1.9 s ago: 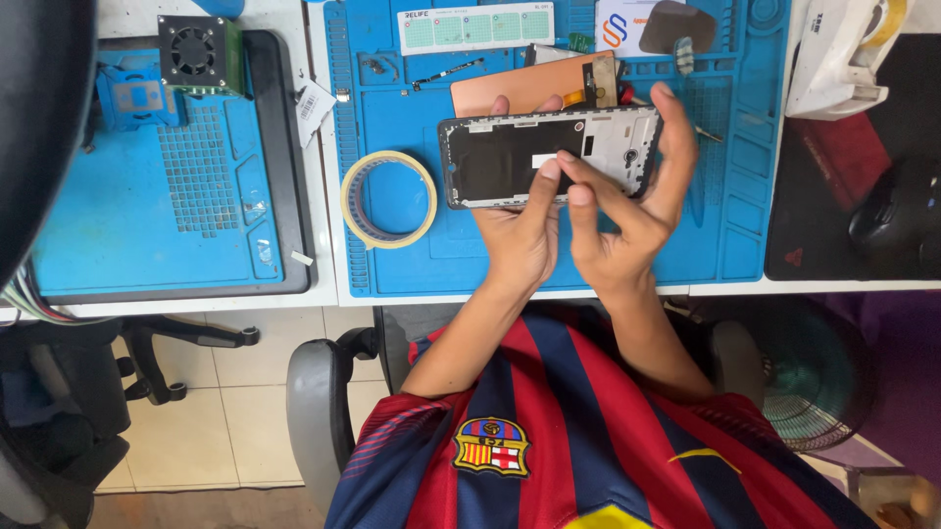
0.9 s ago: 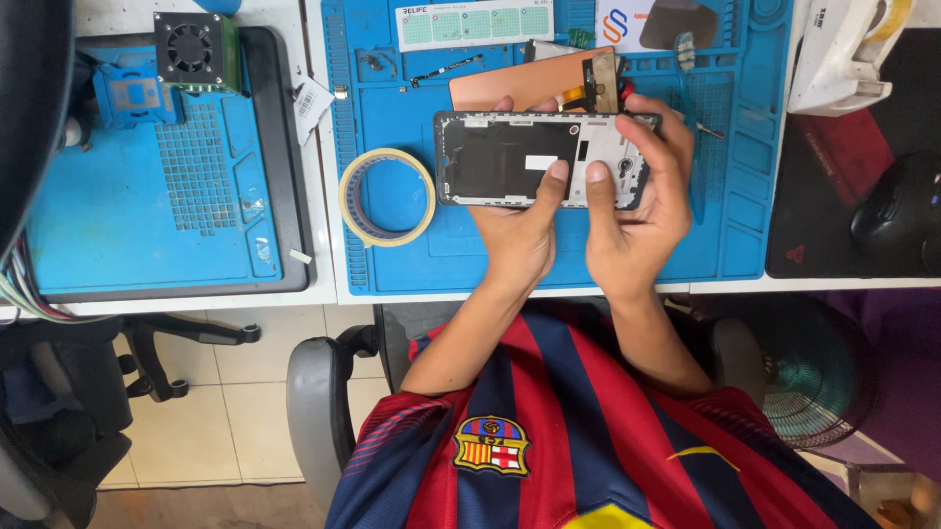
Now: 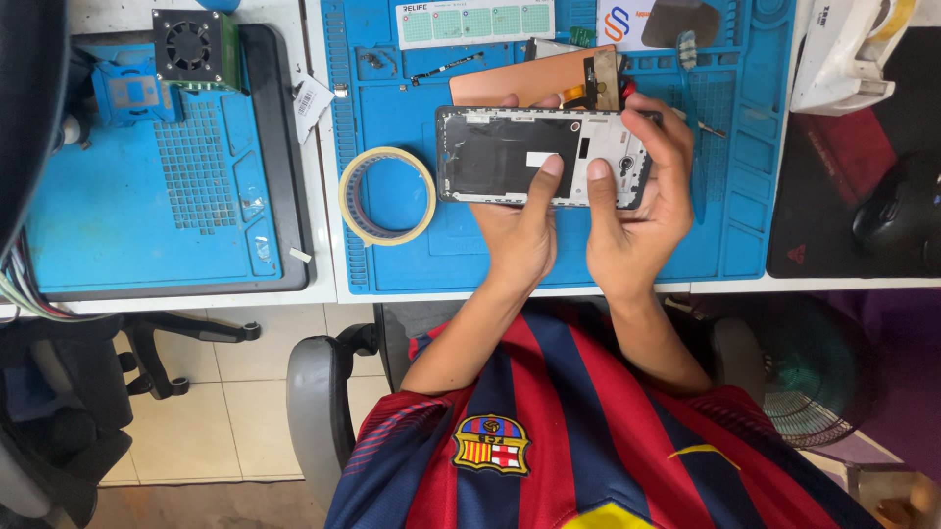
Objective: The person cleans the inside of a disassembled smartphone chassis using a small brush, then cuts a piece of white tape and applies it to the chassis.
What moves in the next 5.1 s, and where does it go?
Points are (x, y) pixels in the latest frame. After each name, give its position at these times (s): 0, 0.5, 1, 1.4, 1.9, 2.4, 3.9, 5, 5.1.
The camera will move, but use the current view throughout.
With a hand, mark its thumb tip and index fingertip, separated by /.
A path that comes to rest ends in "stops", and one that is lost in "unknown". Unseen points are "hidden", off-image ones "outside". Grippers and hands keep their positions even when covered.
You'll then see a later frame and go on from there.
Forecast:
smartphone chassis: (547, 157) (550, 156) (550, 156) (544, 156) (549, 170) (556, 178) stops
left hand: (559, 161)/(512, 102) (555, 160)/(515, 102) (549, 166)/(516, 100) (545, 174)/(512, 104) (555, 183)/(527, 136) (561, 194)/(540, 147) (553, 193)/(529, 149) (552, 198)/(531, 156) (552, 199)/(529, 158)
right hand: (593, 162)/(623, 119) (598, 158)/(626, 121) (598, 160)/(625, 121) (584, 163)/(591, 139) (564, 182)/(574, 165) (567, 183)/(580, 167) (562, 185)/(572, 165) (563, 185)/(576, 171) (564, 185)/(576, 173)

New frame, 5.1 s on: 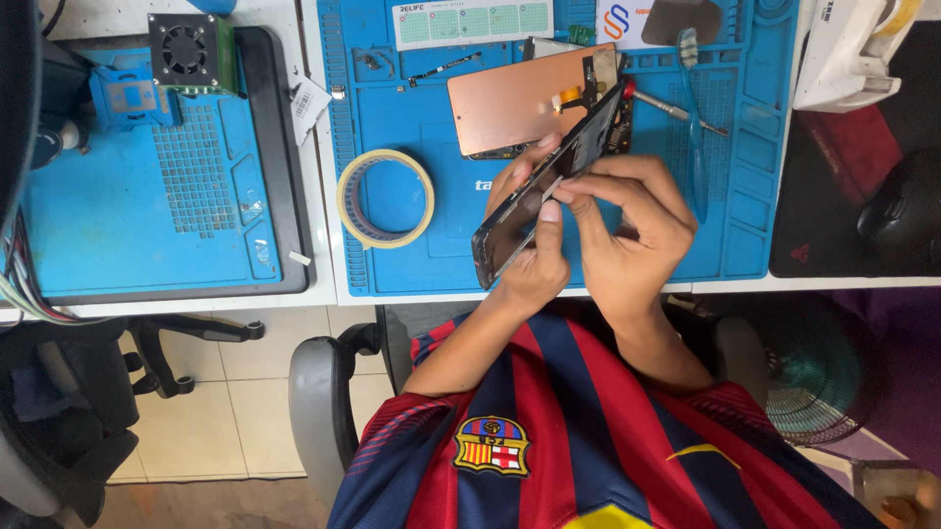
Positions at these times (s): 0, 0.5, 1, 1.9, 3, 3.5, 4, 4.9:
smartphone chassis: (548, 184) (548, 185) (550, 186) (543, 186) (563, 188) (568, 204) (494, 216) (546, 221)
left hand: (550, 201)/(526, 159) (550, 203)/(523, 164) (553, 205)/(525, 165) (559, 182)/(513, 141) (569, 228)/(542, 163) (520, 254)/(476, 152) (400, 264)/(405, 142) (506, 256)/(463, 153)
right hand: (561, 186)/(574, 174) (564, 188)/(576, 171) (568, 176)/(578, 173) (579, 172)/(631, 121) (610, 178)/(630, 124) (607, 220)/(614, 163) (616, 281)/(637, 220) unknown

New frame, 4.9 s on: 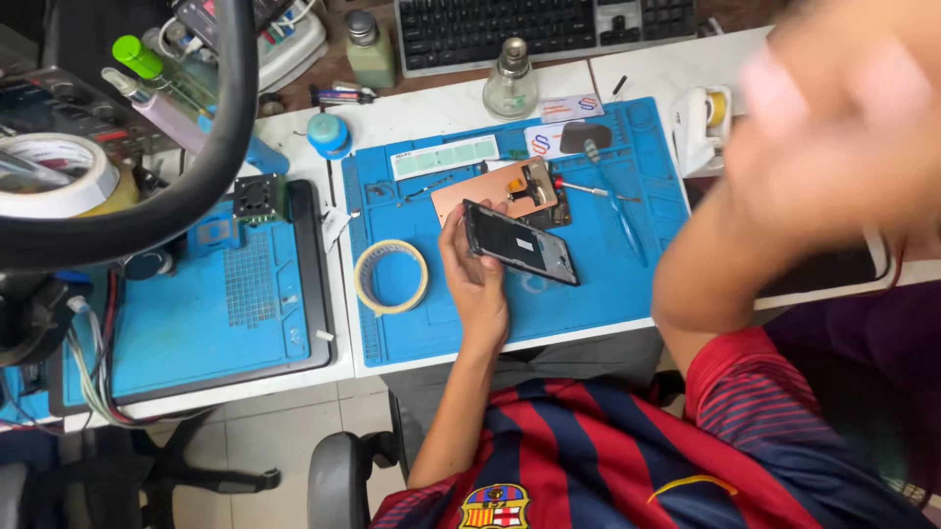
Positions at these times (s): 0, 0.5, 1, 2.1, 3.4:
smartphone chassis: (519, 244) (526, 245) (527, 263) stops
black glue tube: hidden hidden (666, 86) (519, 219) (578, 260)
left hand: (493, 257)/(461, 210) (519, 273)/(462, 209) (503, 315)/(467, 251) (508, 245)/(508, 241) (517, 259)/(510, 265)

